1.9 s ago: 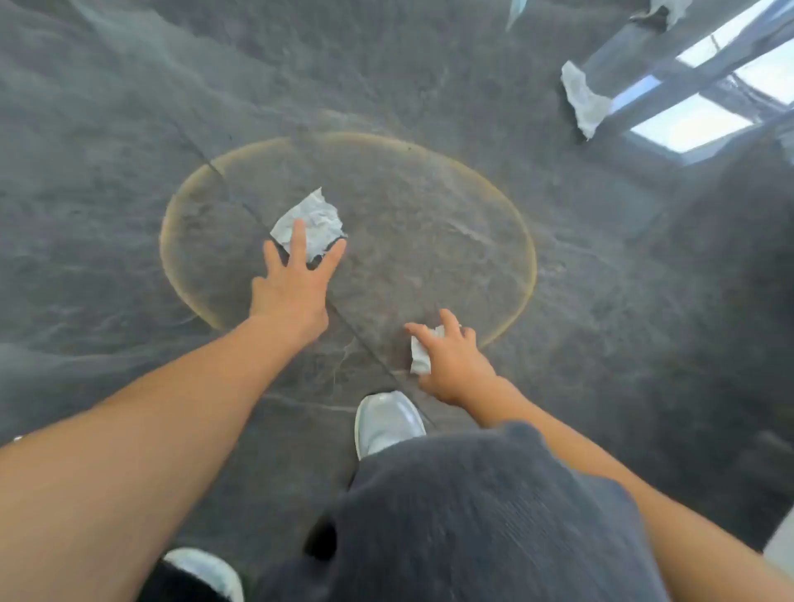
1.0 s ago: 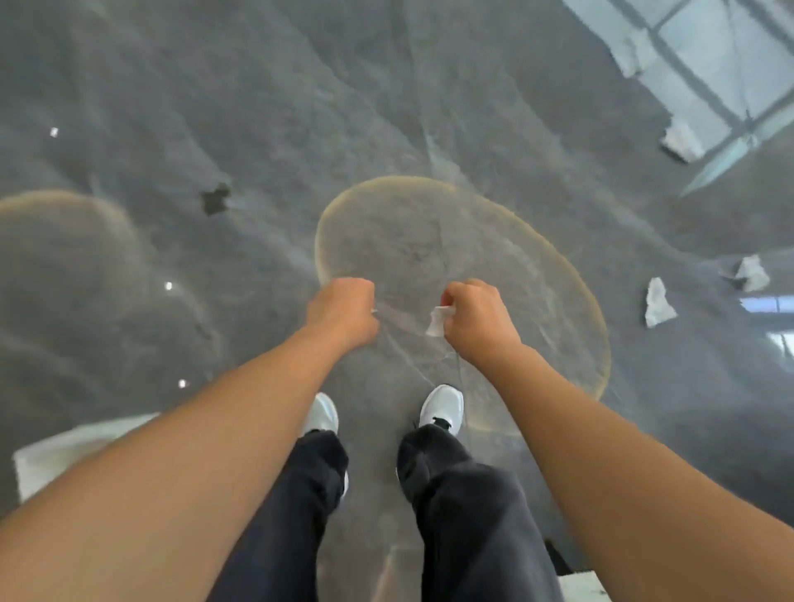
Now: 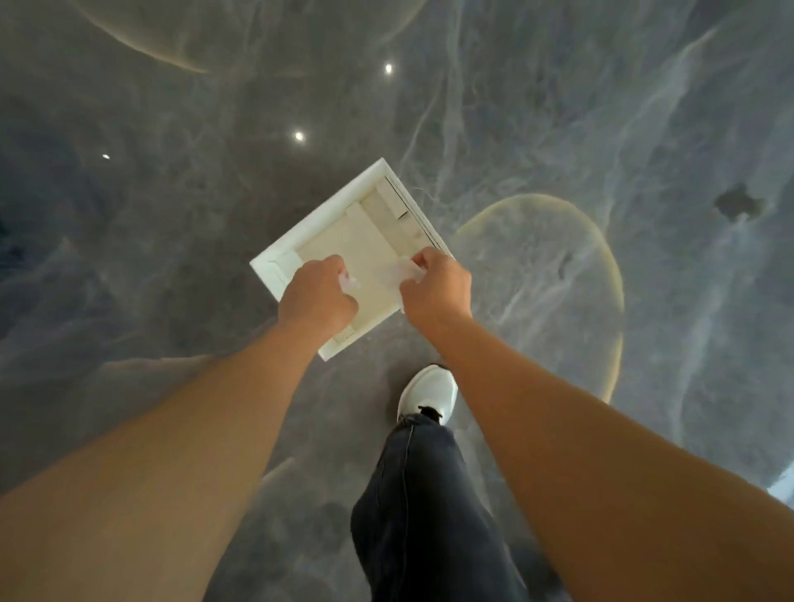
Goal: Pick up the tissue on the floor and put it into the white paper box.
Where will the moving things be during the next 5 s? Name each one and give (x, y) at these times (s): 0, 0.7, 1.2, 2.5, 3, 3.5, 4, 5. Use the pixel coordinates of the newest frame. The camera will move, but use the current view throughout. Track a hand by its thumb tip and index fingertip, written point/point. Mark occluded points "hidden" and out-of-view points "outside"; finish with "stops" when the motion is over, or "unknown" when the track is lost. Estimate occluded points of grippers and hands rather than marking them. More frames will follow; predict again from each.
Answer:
crumpled white tissue: outside outside outside outside outside outside outside (403, 383)
white tissue with twisted tail: outside outside outside outside outside outside outside (401, 292)
left hand: (338, 300)/(345, 286) (458, 339)/(446, 319) outside outside outside outside outside (361, 395)/(378, 387)
right hand: (420, 286)/(408, 270) (588, 367)/(574, 340) outside outside outside outside outside (443, 269)/(425, 261)

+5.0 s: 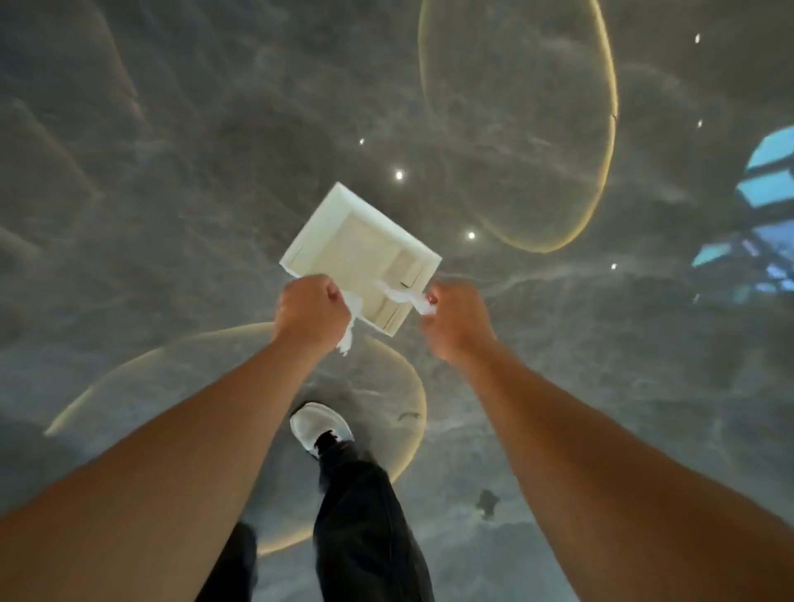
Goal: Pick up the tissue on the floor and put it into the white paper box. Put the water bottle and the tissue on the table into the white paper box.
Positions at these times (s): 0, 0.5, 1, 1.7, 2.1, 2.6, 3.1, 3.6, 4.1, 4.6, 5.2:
crumpled white tissue: (349, 320) (347, 254) hidden hidden hidden hidden hidden hidden hidden hidden hidden
white tissue with twisted tail: (408, 297) (383, 261) hidden hidden hidden hidden hidden hidden hidden hidden hidden
clear water bottle with red label: outside outside outside outside outside outside outside outside (191, 391) (353, 295) (364, 245)
folded white tissue: hidden hidden hidden hidden outside outside outside outside (197, 373) (414, 296) hidden
left hand: (327, 297)/(337, 306) (328, 258)/(342, 248) (281, 256)/(288, 246) (26, 479)/(38, 452) outside outside outside outside (163, 448)/(126, 408) (375, 315)/(352, 284) (294, 307)/(288, 302)
right hand: (430, 315)/(426, 304) (386, 274)/(386, 269) (358, 283)/(363, 269) (105, 430)/(110, 409) outside outside outside outside (203, 376)/(200, 369) (417, 299)/(418, 291) (358, 300)/(364, 287)

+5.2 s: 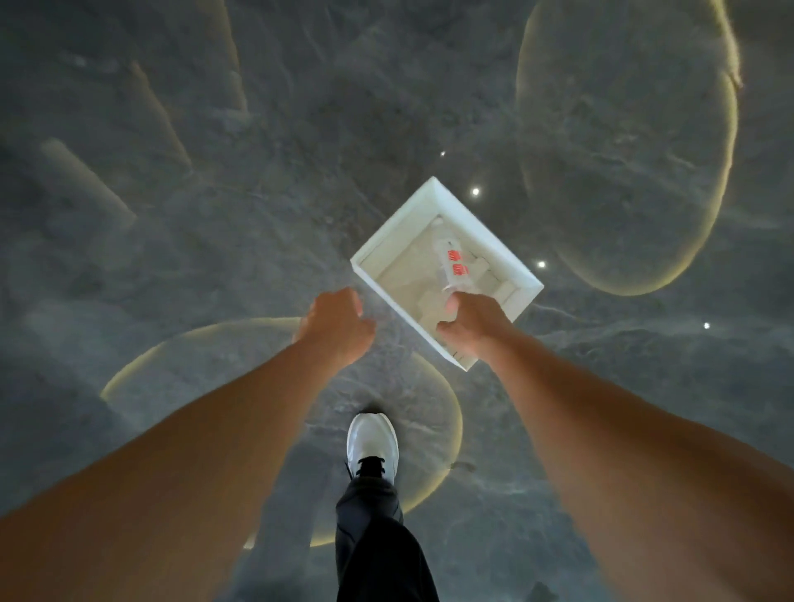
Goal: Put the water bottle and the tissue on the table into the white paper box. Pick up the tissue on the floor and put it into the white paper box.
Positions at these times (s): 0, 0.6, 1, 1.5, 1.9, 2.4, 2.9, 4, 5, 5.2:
left hand: (365, 316)/(358, 308) outside unknown
right hand: (441, 323)/(450, 307) outside unknown

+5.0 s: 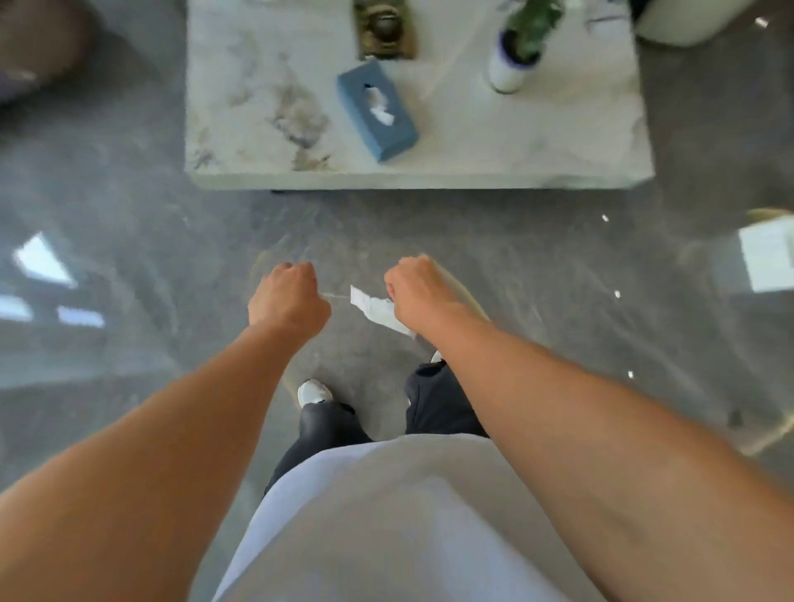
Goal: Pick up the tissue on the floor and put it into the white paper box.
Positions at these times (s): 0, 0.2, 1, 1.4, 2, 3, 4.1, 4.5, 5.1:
flat pointed white tissue: (333, 295) (482, 270) outside outside outside outside hidden hidden hidden
long crumpled white tissue: (380, 310) (495, 305) outside outside outside outside hidden hidden hidden
left hand: (305, 302)/(311, 292) (453, 265)/(458, 261) outside outside outside outside outside (764, 363)/(759, 370) (652, 419)/(643, 424)
right hand: (403, 290)/(395, 291) (539, 285)/(525, 281) outside outside outside outside outside (738, 374)/(728, 382) (617, 391)/(600, 390)

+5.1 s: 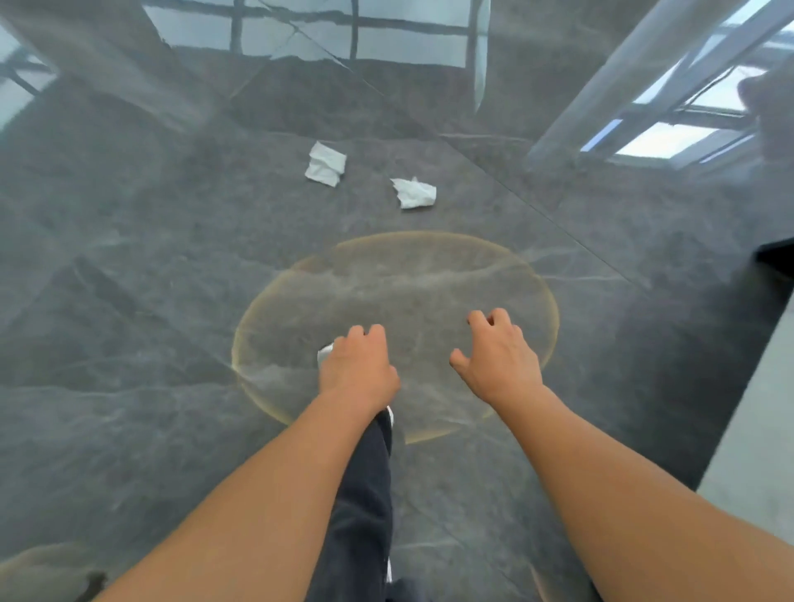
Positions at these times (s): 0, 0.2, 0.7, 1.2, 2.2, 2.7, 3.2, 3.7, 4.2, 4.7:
square creased white tissue: (325, 164) (325, 164) (325, 164) (327, 152) (167, 213) outside outside outside outside hidden
ragged white tissue: (414, 192) (414, 192) (414, 192) (407, 194) (256, 181) outside outside outside outside hidden
left hand: (381, 362)/(378, 348) (344, 274)/(342, 264) (373, 169)/(369, 161) (341, 180)/(344, 153) (202, 240)/(204, 238) outside outside outside outside outside
right hand: (457, 350)/(473, 330) (429, 264)/(445, 250) (417, 166)/(418, 149) (421, 198)/(407, 191) (269, 155)/(262, 163) outside outside outside outside outside

